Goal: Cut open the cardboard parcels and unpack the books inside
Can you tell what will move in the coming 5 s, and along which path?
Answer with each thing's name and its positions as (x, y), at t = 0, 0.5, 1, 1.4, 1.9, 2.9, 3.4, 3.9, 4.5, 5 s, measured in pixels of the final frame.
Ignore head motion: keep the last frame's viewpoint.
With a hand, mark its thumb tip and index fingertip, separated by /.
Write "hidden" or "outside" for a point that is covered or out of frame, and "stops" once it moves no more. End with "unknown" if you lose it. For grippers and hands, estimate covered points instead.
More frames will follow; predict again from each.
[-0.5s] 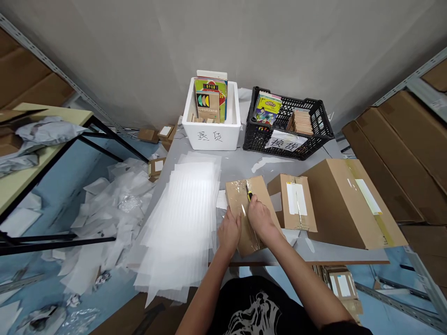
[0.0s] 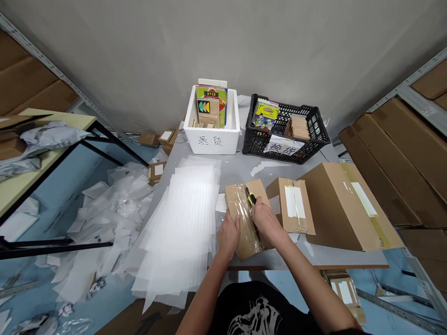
taped cardboard parcel: (250, 217) (250, 217) (249, 216) (249, 217) (249, 217) (253, 217) (251, 217) (244, 213) (213, 218) (213, 214)
black and yellow utility knife: (254, 204) (255, 208) (250, 198) (249, 198) (250, 199) (273, 263) (287, 268) (271, 248) (246, 192) (256, 191)
left hand: (238, 216)/(230, 209) (237, 216)/(229, 210) (238, 208)/(234, 195) (237, 201)/(235, 188) (237, 200)/(235, 186) (238, 200)/(234, 187) (239, 189)/(231, 183) (223, 187)/(212, 190) (200, 243)/(185, 253) (232, 200)/(221, 186)
right hand: (257, 209)/(254, 206) (252, 205)/(254, 205) (259, 208)/(252, 191) (257, 209)/(251, 192) (255, 213)/(250, 194) (282, 278)/(265, 250) (290, 273)/(284, 262) (271, 244)/(264, 239) (242, 191)/(241, 191) (258, 197)/(250, 189)

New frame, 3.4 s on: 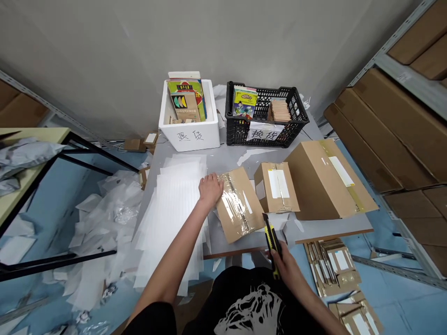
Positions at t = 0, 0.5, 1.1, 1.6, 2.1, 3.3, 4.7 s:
taped cardboard parcel: (237, 205) (227, 201) (197, 210) (198, 207) (198, 206) (197, 206) (202, 209)
black and yellow utility knife: (272, 245) (251, 229) (225, 182) (236, 182) (240, 185) (245, 193) (227, 212)
left hand: (222, 180)/(215, 175) (201, 179)/(193, 184) (187, 235)/(174, 246) (217, 191)/(204, 179) (217, 193)/(202, 181) (217, 192)/(203, 180) (195, 211)/(185, 191)
right hand: (274, 248)/(270, 240) (253, 226)/(248, 222) (223, 181)/(222, 181) (240, 184)/(233, 178) (239, 182)/(232, 179) (248, 192)/(239, 190) (227, 208)/(223, 206)

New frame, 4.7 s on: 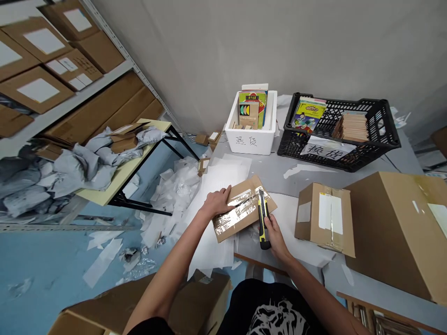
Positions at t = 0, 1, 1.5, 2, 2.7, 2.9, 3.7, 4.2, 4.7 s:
taped cardboard parcel: (242, 207) (250, 200) (246, 193) (242, 190) stops
black and yellow utility knife: (264, 220) (294, 220) (294, 201) (296, 185) (302, 192) (301, 192) (296, 200) (297, 214) (337, 203)
left hand: (235, 207)/(231, 187) (259, 186)/(255, 168) (236, 176)/(222, 175) (266, 190)/(266, 175) (264, 187)/(266, 174) (265, 187)/(265, 174) (267, 188)/(266, 175) (266, 188)/(266, 174) (260, 194)/(257, 190)
right hand: (265, 216)/(261, 212) (291, 213)/(287, 211) (280, 198)/(275, 199) (284, 190)/(280, 193) (284, 204)/(279, 197) (284, 204)/(279, 197) (287, 214)/(280, 205) (292, 229)/(284, 219) (331, 222)/(329, 208)

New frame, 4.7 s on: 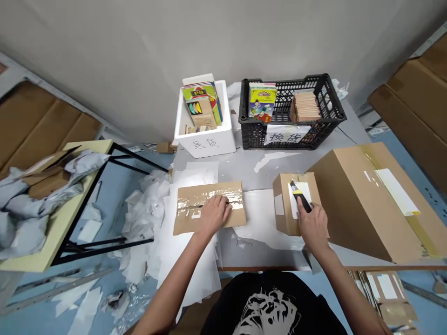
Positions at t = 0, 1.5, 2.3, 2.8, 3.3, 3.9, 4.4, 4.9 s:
taped cardboard parcel: (210, 207) (215, 216) (225, 212) (238, 212) (239, 214) (235, 226) stops
black and yellow utility knife: (302, 198) (279, 229) (279, 229) (279, 229) (279, 229) (292, 193) (289, 203) (249, 191)
left hand: (230, 205)/(226, 201) (233, 228)/(229, 224) (230, 233)/(229, 231) (210, 203)/(201, 196) (204, 205)/(206, 201) (219, 203)/(216, 195) (219, 204)/(217, 197) (221, 203)/(220, 196)
right hand: (304, 212)/(299, 198) (236, 205)/(229, 199) (209, 168)/(216, 174) (235, 169)/(236, 174) unknown

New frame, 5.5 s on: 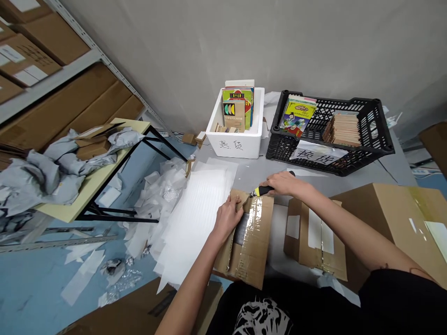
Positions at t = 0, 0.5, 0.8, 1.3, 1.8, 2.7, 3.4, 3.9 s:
taped cardboard parcel: (244, 236) (244, 238) (250, 238) (248, 234) (249, 238) (255, 237) (250, 242) (249, 237)
black and yellow utility knife: (269, 187) (294, 183) (321, 220) (333, 243) stops
left hand: (239, 208)/(240, 198) (240, 209)/(238, 197) (245, 208)/(239, 205) (229, 199)/(231, 206) (233, 211)/(239, 198) (251, 186)/(248, 189) (245, 280)/(246, 277) (248, 261)/(230, 231)
right hand: (270, 192)/(262, 187) (295, 187)/(298, 182) (318, 221)/(323, 216) (253, 218)/(271, 200) (285, 210)/(278, 200) (284, 208)/(279, 191) (258, 207)/(252, 188) (260, 203)/(258, 188)

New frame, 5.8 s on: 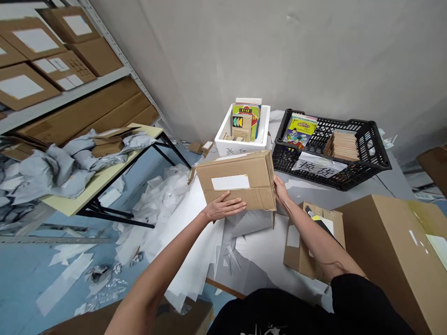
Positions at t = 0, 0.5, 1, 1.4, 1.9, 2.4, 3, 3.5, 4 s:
taped cardboard parcel: (237, 184) (241, 153) (240, 177) (231, 205) (240, 229) (246, 225) (239, 228) (241, 241) (240, 238)
black and yellow utility knife: (321, 224) (321, 224) (321, 224) (321, 224) (321, 224) (321, 224) (319, 230) (246, 218) (236, 210)
translucent foam wrapping sheet: (249, 221) (256, 168) stops
left hand: (231, 207)/(246, 210) (232, 189)/(245, 191) (211, 173)/(222, 154) (213, 233)/(225, 240) (215, 282)/(221, 268) (214, 246)/(211, 240) (234, 219)/(222, 201) (236, 247)/(233, 229) (233, 246)/(233, 229)
right hand: (273, 174)/(267, 175) (287, 145)/(280, 142) (275, 150)/(270, 159) (267, 181)/(260, 182) (276, 252)/(271, 237) (299, 264)/(293, 262) (321, 243)/(330, 233) (265, 243)/(264, 221) (249, 241)/(245, 214)

